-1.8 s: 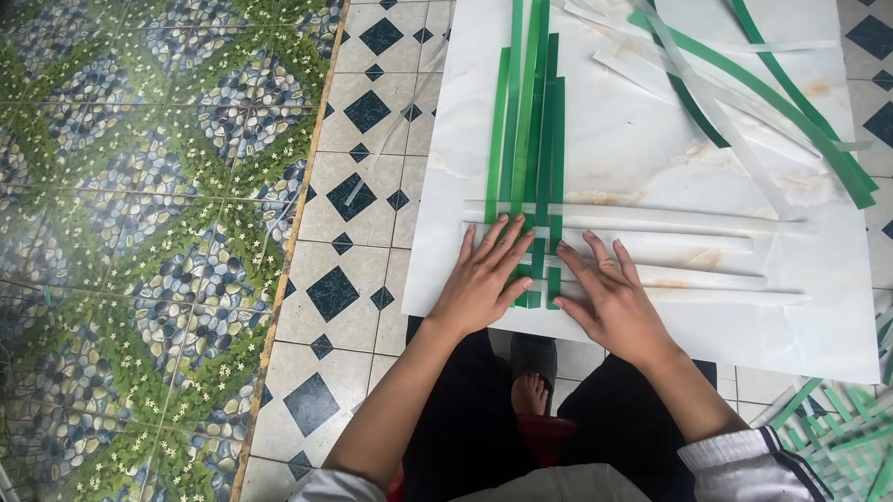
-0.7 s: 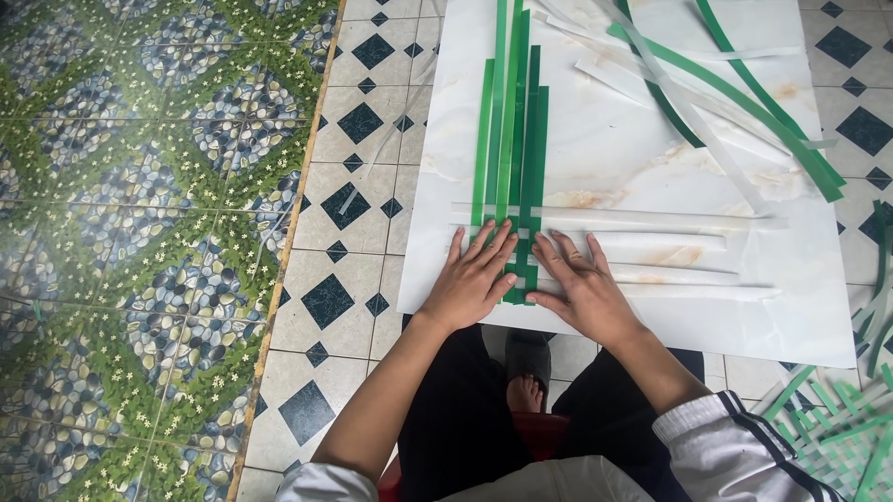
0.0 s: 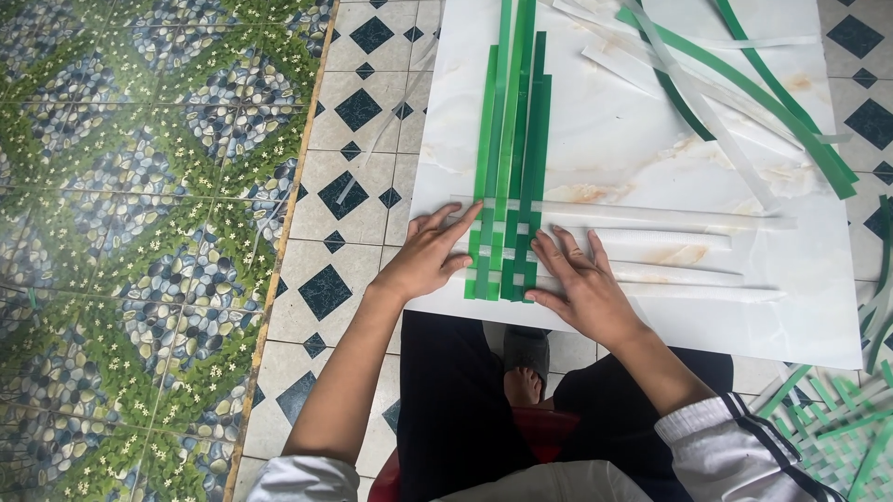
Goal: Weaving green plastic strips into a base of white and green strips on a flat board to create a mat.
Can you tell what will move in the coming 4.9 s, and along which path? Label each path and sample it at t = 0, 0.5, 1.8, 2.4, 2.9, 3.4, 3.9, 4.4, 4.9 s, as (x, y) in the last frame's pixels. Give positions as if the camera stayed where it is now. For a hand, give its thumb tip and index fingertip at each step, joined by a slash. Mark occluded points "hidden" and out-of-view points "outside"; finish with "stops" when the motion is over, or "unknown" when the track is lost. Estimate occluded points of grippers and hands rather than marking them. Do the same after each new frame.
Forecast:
green plastic strip with pointed end: (746, 84) (746, 84) (746, 84) (754, 86) outside (737, 161) (565, 201) (523, 254) (799, 116)
left hand: (470, 260)/(480, 202) (475, 257)/(479, 206) (565, 273)/(553, 217) (561, 273)/(551, 218) (559, 281)/(548, 225) (550, 266)/(535, 210) (611, 355)/(616, 349) (542, 270)/(559, 262) (499, 213)/(520, 190)
right hand: (526, 295)/(534, 236) (523, 294)/(533, 238) (845, 163)/(873, 150) (848, 195)/(845, 176) outside (710, 338)/(694, 328) (598, 394)/(587, 436) (569, 404)/(545, 395) (669, 235)/(669, 220)

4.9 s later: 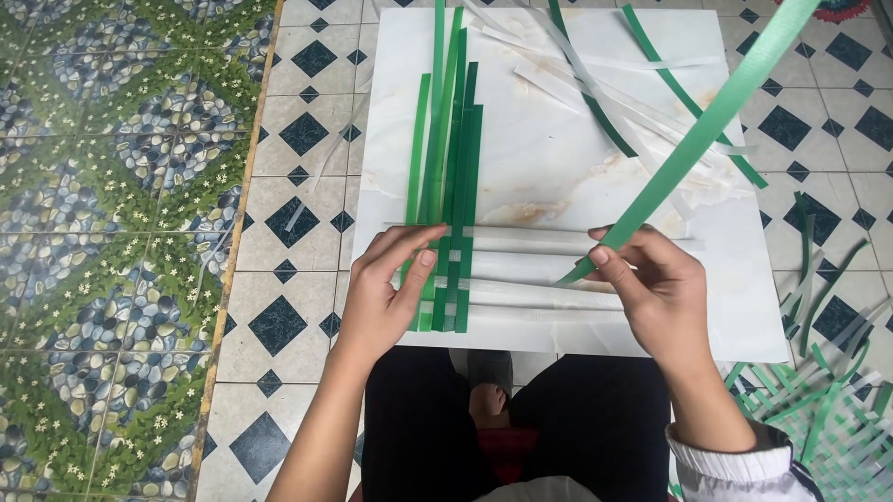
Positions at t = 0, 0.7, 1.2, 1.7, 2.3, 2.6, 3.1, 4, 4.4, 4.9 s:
green plastic strip with pointed end: (694, 146) (529, 119) (510, 143) (496, 155) (495, 160) (506, 163) (507, 156) (530, 169) (521, 173) (515, 181)
translucent white plastic strip: (543, 237) (543, 237) (543, 237) (552, 238) (548, 244) (555, 247) (547, 245) (551, 255) (554, 260) (550, 253)
left hand: (429, 250)/(449, 225) (491, 287)/(476, 250) (490, 287)/(480, 258) (491, 290)/(478, 258) (484, 290)/(479, 255) (480, 290)/(478, 258) (477, 290)/(479, 257) (478, 288)/(479, 257) (484, 306)/(482, 256) (500, 316)/(483, 255)
right hand: (596, 259)/(595, 243) (517, 165)/(509, 160) (499, 183)/(496, 175) (497, 203)/(500, 195) (484, 228)/(498, 215) (498, 210)/(505, 214) (513, 191)/(504, 190) (507, 211)/(519, 202) (498, 214)/(519, 197) (492, 232)/(514, 211)

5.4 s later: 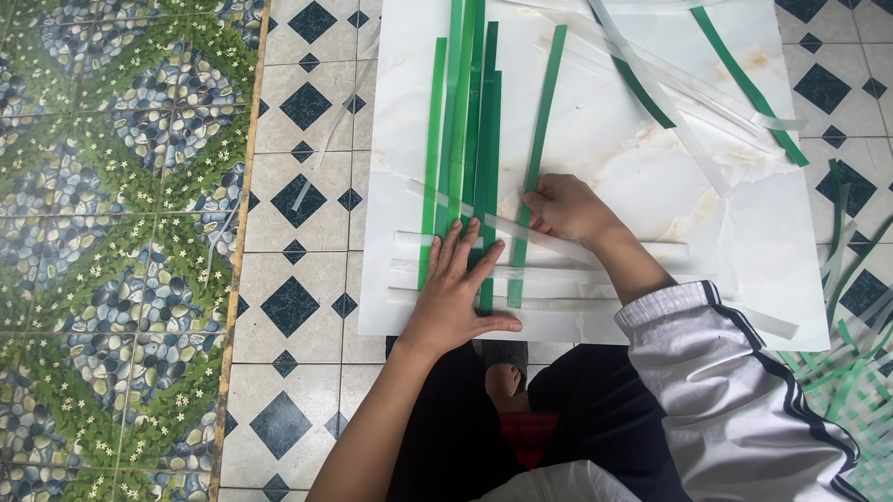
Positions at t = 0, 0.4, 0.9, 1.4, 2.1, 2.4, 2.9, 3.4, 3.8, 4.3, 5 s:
green plastic strip with pointed end: (534, 165) (535, 160) (536, 157) (536, 158) (539, 154) (534, 163) (534, 163) (536, 164) (533, 162) (528, 164) (509, 169)
translucent white plastic strip: (586, 257) (585, 254) (585, 254) (585, 254) (585, 254) (585, 254) (585, 254) (578, 253) (567, 253) (569, 260) (571, 238)
left hand: (527, 331)/(505, 244) (480, 290)/(505, 248) (502, 311)/(504, 247) unknown
right hand: (527, 197)/(529, 204) (534, 194)/(533, 195) (537, 187)/(536, 189) (534, 190)/(535, 190) (536, 190)/(537, 190) (532, 199)/(534, 199) (533, 198)/(534, 199) (537, 196)/(537, 198) (535, 195)/(535, 199) (529, 197)/(530, 199) (522, 193)/(526, 185)

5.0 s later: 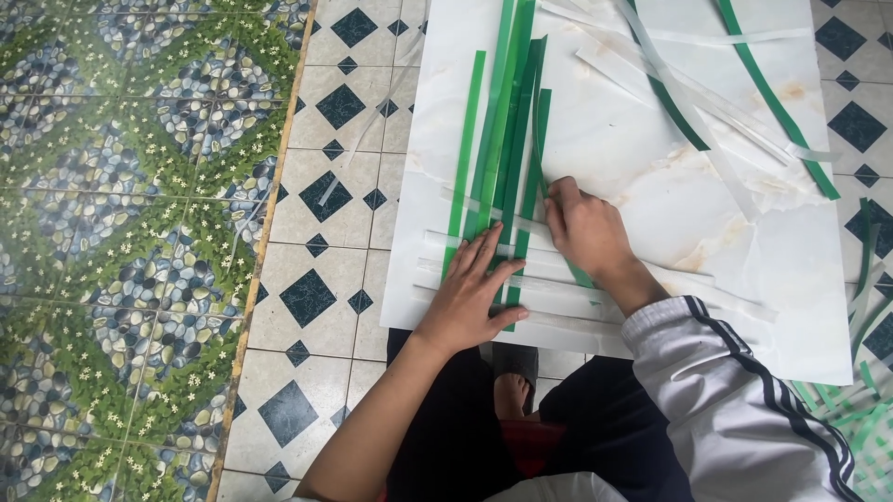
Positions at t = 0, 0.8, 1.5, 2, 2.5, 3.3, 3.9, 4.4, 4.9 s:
green plastic strip with pointed end: (541, 181) (556, 182) (519, 218) (501, 227) (506, 231) (756, 164) (784, 476) (826, 482) (826, 482)
translucent white plastic strip: (600, 254) (600, 252) (601, 250) (600, 242) (600, 244) (590, 237) stops
left hand: (529, 313)/(523, 265) (529, 313)/(524, 238) (529, 317)/(520, 243) (534, 318)/(523, 244) (537, 325)/(527, 249) (538, 323)/(532, 247) (541, 313)/(546, 246) (540, 313)/(554, 248) (532, 307)/(546, 248)
right hand: (553, 205)/(557, 198) (572, 211)/(589, 194) (556, 238)/(543, 222) (553, 241)/(531, 224) (563, 252)/(539, 232) (813, 199)/(731, 194) outside/(778, 499) outside outside

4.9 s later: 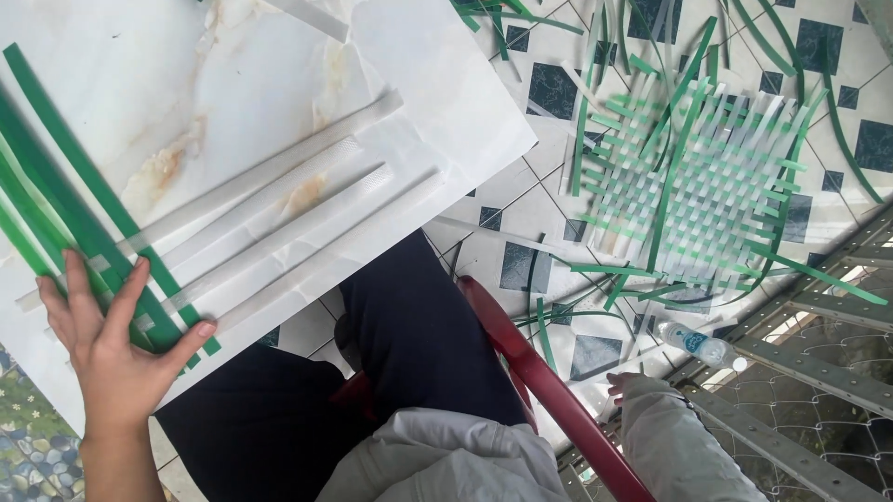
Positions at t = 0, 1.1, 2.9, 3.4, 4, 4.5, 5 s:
bunch of green plastic strips: hidden (568, 231) hidden outside (310, 42) (367, 175) outside
left hand: (211, 325)/(148, 267) (206, 316)/(149, 257) (232, 317)/(155, 259) (194, 334)/(111, 279) (185, 326)/(100, 273) (185, 327)/(102, 272) (193, 326)/(111, 267)
right hand: (629, 333)/(628, 336) (557, 240)/(546, 246) unknown

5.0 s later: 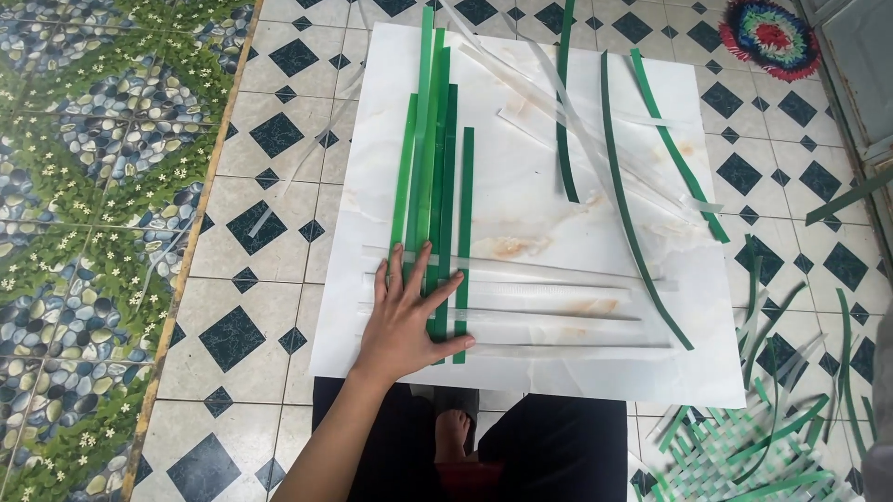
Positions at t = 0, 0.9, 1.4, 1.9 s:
bunch of green plastic strips: (854, 195) (633, 168) (623, 185) (623, 185)
bright green plastic strip: hidden hidden (632, 183) (532, 257)
right hand: outside/(783, 23) (642, 205)/(650, 185) (646, 210)/(651, 205) (550, 297)/(553, 288)

